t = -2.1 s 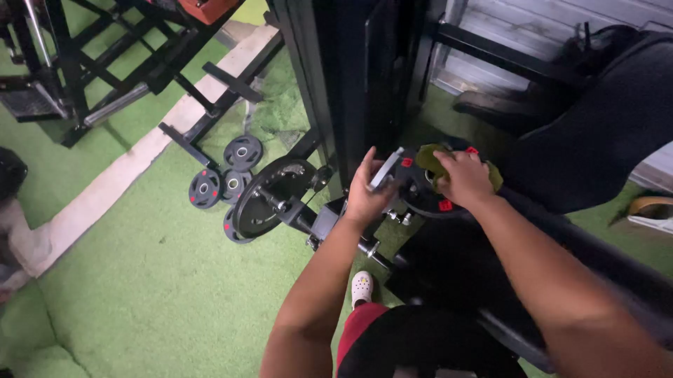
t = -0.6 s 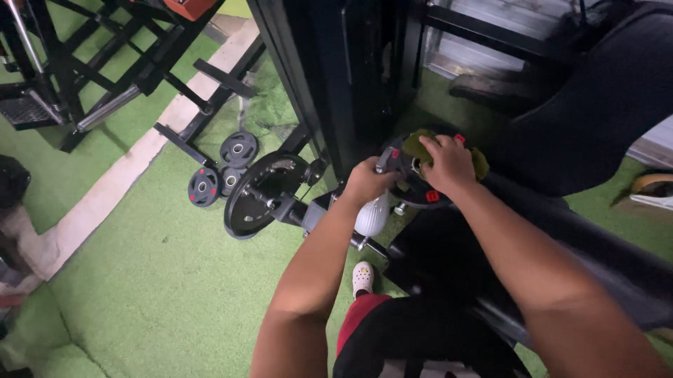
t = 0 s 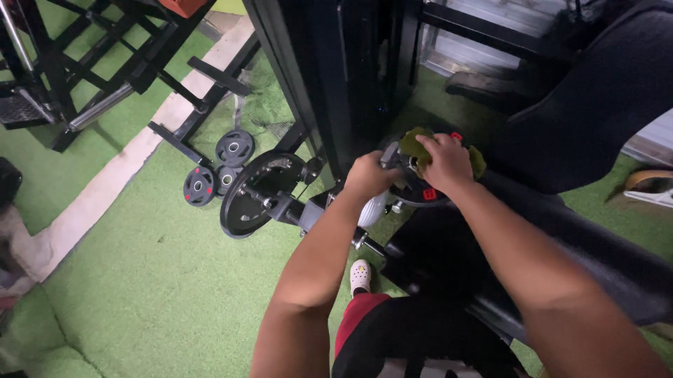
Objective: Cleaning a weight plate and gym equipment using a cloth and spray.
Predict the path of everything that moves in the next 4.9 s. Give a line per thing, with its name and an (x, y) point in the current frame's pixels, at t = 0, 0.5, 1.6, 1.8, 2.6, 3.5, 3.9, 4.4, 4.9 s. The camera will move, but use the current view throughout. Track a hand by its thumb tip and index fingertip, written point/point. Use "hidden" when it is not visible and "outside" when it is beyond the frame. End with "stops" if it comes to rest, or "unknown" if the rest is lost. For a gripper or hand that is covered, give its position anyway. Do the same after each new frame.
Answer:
translucent spray bottle: (374, 203) (366, 183) (367, 188) (361, 187) (359, 183) (363, 186) (366, 188) (372, 180) (366, 181)
olive green cloth: (423, 147) (414, 151) (419, 189) stops
left hand: (397, 173)/(386, 165) (377, 179)/(359, 151) (359, 192)/(345, 173) (354, 196)/(334, 170) (358, 198)/(310, 164) (355, 192)/(335, 164) (337, 195)/(327, 165) (382, 200)/(327, 165) (364, 193)/(320, 165)
right hand: (424, 164)/(418, 137) (423, 167)/(411, 157) (359, 193)/(360, 174) (350, 200)/(366, 166) (354, 204)/(354, 173) (350, 204)/(354, 173) (352, 207)/(358, 171) (364, 191)/(374, 165) (360, 202)/(361, 172)

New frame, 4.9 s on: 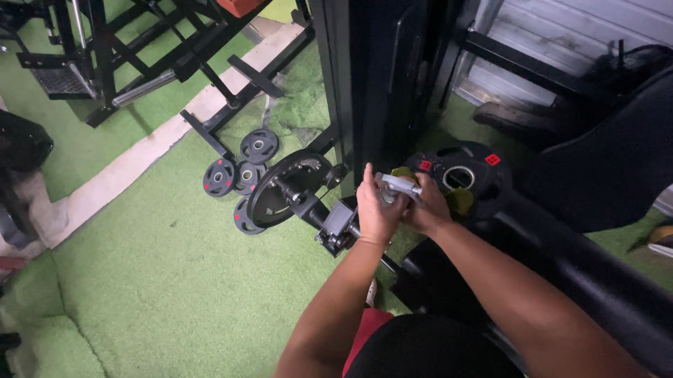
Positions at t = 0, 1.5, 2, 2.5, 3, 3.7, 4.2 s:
translucent spray bottle: (393, 191) (393, 208) (395, 200) stops
olive green cloth: (455, 201) (441, 160) (456, 139) (481, 179) (530, 165) outside (626, 248)
black weight plate with red labels: (459, 180) (459, 180) (459, 180) (465, 168) (480, 181) (613, 247) (602, 250)
left hand: (404, 197)/(365, 165) (386, 198)/(403, 177) (455, 228)/(449, 190) (448, 214)/(434, 187) (448, 206)/(440, 192) (553, 238)/(543, 211) (556, 239)/(544, 214)
right hand: (395, 208)/(400, 178) (444, 178)/(448, 148) (466, 160)/(467, 135) (502, 188)/(492, 175) (508, 176)/(518, 163) outside (597, 269)/(634, 258)

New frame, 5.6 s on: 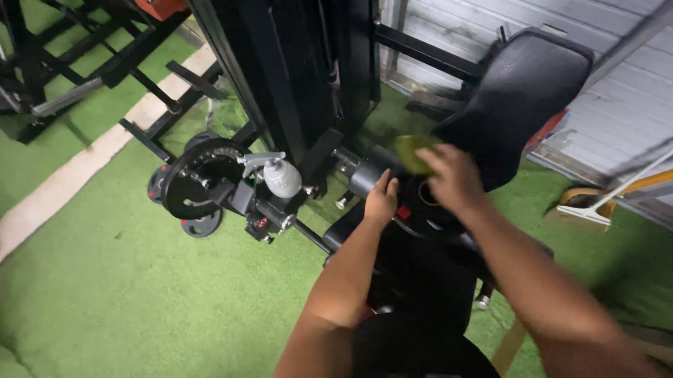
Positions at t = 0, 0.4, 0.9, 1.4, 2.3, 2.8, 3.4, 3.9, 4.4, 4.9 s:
olive green cloth: (415, 152) (442, 151) (404, 146) (395, 205) (427, 178) (461, 184) (456, 166) (417, 143) (437, 199) (443, 217)
black weight plate with red labels: (429, 195) (423, 187) (417, 189) (428, 186) (426, 190) (428, 179) (431, 172) (436, 175) (442, 179) (446, 179)
left hand: (395, 180)/(387, 169) (387, 176)/(381, 163) (379, 169)/(385, 165) (393, 171)/(391, 163) (394, 181)/(392, 150) (432, 206)/(421, 161) (432, 213)/(427, 172) (432, 214)/(435, 168) (429, 176)/(435, 161) (443, 178)/(438, 153)
right hand: (433, 177)/(421, 152) (451, 166)/(442, 149) (409, 168)/(400, 150) (413, 228)/(391, 210) (440, 202)/(430, 185) (477, 206)/(467, 186) (460, 187)/(454, 174) (418, 165)/(413, 146) (437, 231)/(438, 219) (416, 205)/(421, 198)

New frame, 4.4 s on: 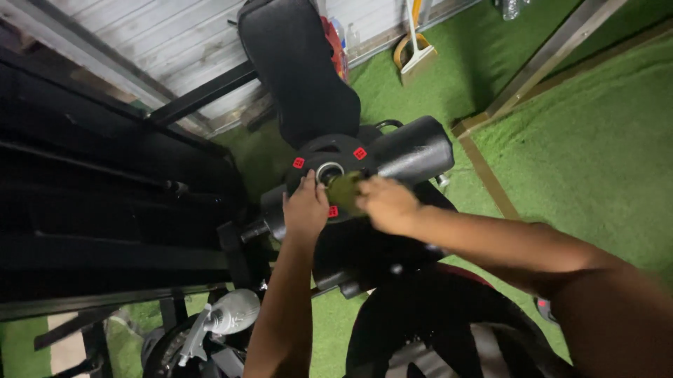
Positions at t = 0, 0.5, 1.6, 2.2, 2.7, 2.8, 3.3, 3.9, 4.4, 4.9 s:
olive green cloth: (346, 192) (365, 195) (344, 197) (307, 138) (286, 187) (281, 168) (274, 184) (281, 211) (357, 150) (331, 147)
black weight plate with red labels: (330, 176) (333, 176) (331, 178) (317, 171) (313, 173) (313, 174) (314, 169) (316, 168) (323, 170) (325, 171)
left hand: (322, 186)/(310, 170) (331, 179)/(304, 166) (336, 185)/(313, 172) (343, 209)/(340, 185) (340, 209)/(337, 188) (339, 208)/(337, 189) (340, 211)/(335, 190) (344, 209)/(341, 189) (352, 209)/(340, 179) (337, 197)/(332, 190)
right hand: (375, 210)/(364, 202) (341, 213)/(337, 204) (363, 218)/(344, 213) (324, 151)/(304, 140) (309, 178)/(293, 184) (307, 172)/(289, 172) (296, 194)/(294, 191) (291, 207)/(283, 214) (376, 165)/(371, 156) (348, 168)/(332, 158)

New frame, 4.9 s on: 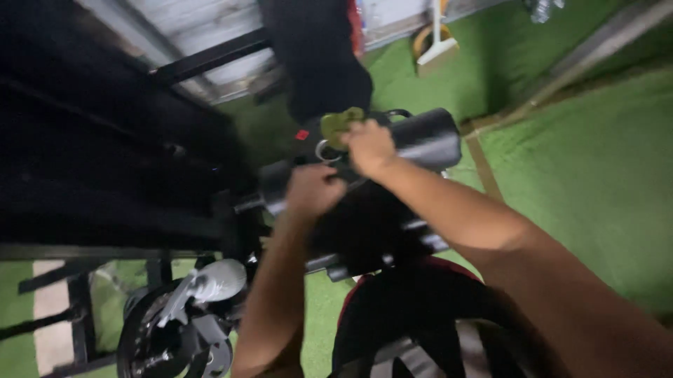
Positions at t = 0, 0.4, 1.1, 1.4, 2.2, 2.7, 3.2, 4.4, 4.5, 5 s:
olive green cloth: (340, 127) (323, 167) (367, 124) (362, 122) (421, 156) (365, 137) (353, 140) (354, 196) (372, 181) (343, 151)
black weight plate with red labels: (330, 151) (339, 147) (336, 151) (335, 154) (342, 119) (351, 164) (352, 172) (337, 170) (335, 172) (342, 169)
left hand: (339, 180)/(335, 171) (299, 165)/(295, 145) (323, 177)/(329, 158) (362, 199)/(350, 163) (333, 137)/(317, 115) (319, 174)/(322, 181) (316, 171)/(300, 163) (345, 174)/(323, 151) (348, 180)/(321, 153) (354, 201)/(340, 173)
right hand: (355, 152)/(340, 139) (338, 196)/(320, 185) (397, 150)/(379, 141) (384, 132)/(369, 127) (429, 155)/(415, 137) (382, 162)/(368, 138) (365, 165)/(352, 145) (369, 222)/(349, 210) (395, 202)/(373, 187) (360, 171)/(340, 149)

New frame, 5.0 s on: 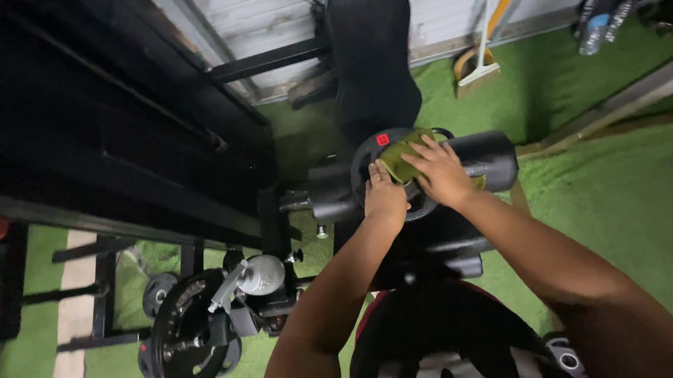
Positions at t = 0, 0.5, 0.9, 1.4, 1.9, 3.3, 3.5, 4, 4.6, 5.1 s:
olive green cloth: (405, 158) (404, 146) (443, 164) (413, 149) (405, 117) (393, 166) (373, 165) (379, 132) (423, 135) (452, 80)
black weight plate with red labels: (397, 175) (401, 176) (400, 174) (402, 175) (402, 176) (394, 174) (393, 173) (388, 172) (388, 162) (395, 146)
left hand: (407, 208)/(394, 179) (409, 208)/(397, 179) (410, 206)/(397, 182) (410, 209)/(399, 185) (407, 208)/(396, 184) (356, 172)/(344, 159) (354, 173)/(343, 160) (353, 172)/(339, 159) (375, 185)/(364, 182) (386, 150)/(371, 128)
right hand: (419, 180)/(403, 155) (422, 167)/(405, 148) (454, 175)/(445, 162) (416, 158)/(416, 143) (410, 131)/(408, 113) (416, 187)/(395, 176) (395, 177)/(375, 171) (397, 145)/(380, 136) (425, 138)/(415, 123) (465, 79)/(458, 51)

